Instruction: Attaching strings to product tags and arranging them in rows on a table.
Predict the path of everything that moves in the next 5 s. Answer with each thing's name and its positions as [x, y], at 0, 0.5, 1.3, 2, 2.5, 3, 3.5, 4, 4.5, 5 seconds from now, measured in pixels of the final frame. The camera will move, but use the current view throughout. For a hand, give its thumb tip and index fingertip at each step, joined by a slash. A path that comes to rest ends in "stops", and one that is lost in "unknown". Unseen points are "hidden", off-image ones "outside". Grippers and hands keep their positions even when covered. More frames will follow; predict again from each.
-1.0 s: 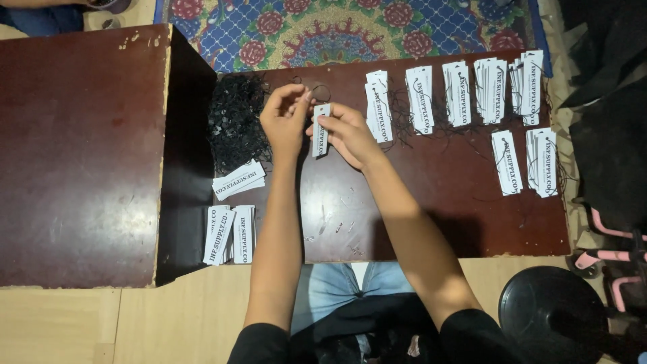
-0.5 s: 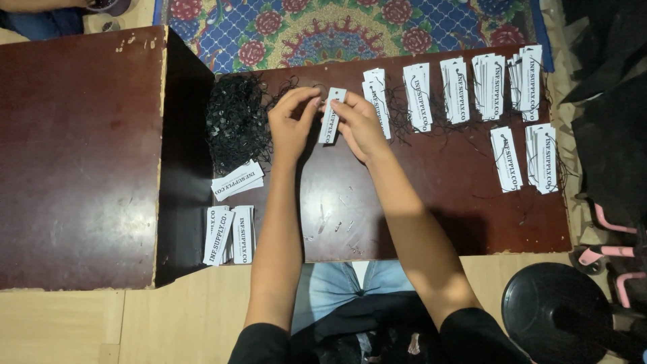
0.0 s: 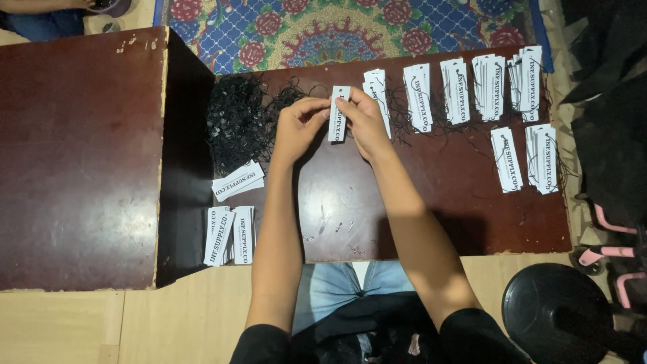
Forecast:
white printed product tag: [339, 113] [336, 115] [334, 115] [316, 103] [303, 98] [319, 107] [458, 126] [505, 157] stops
small bunch of black strings: [284, 104] [283, 102] [285, 101] [280, 108] [269, 109] [277, 109] [292, 107] [302, 105] [294, 106] [287, 105]
thin black tag string: hidden hidden hidden hidden [281, 89] [304, 95] [411, 121] [507, 145] [504, 149] [504, 149]
left hand: [331, 110]/[334, 102] [319, 101]/[323, 100] [326, 102]/[326, 102] [291, 88]/[294, 86] [277, 87]/[278, 85] [305, 91]/[301, 87] [301, 89]/[309, 96] [298, 93]/[307, 101] [257, 90]/[283, 99] [251, 91]/[280, 98]
right hand: [338, 99]/[331, 98] [334, 104]/[336, 82] [327, 105]/[323, 101] [332, 115]/[329, 118] [337, 123]/[334, 130] [318, 116]/[324, 108] [450, 136]/[459, 129] [508, 164]/[519, 159] [359, 161]/[358, 153] [308, 111]/[307, 103]

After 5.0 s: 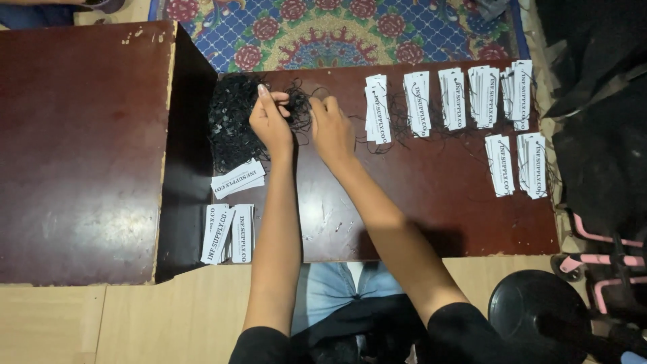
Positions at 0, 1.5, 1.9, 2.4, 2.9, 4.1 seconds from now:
small bunch of black strings: [294, 105] [284, 103] [283, 100] [278, 101] [281, 104] [282, 106]
thin black tag string: hidden [320, 101] [326, 97] [325, 99] [333, 111] [336, 113]
left hand: [260, 89]/[287, 98] [305, 99]/[319, 85] [311, 96]/[308, 115] [237, 96]/[251, 112] [316, 99]/[318, 94] [323, 105]/[330, 99]
right hand: [313, 112]/[312, 104] [329, 103]/[322, 93] [346, 92]/[338, 87] [350, 95]/[338, 96] [275, 136]/[267, 132] [269, 167]/[258, 162]

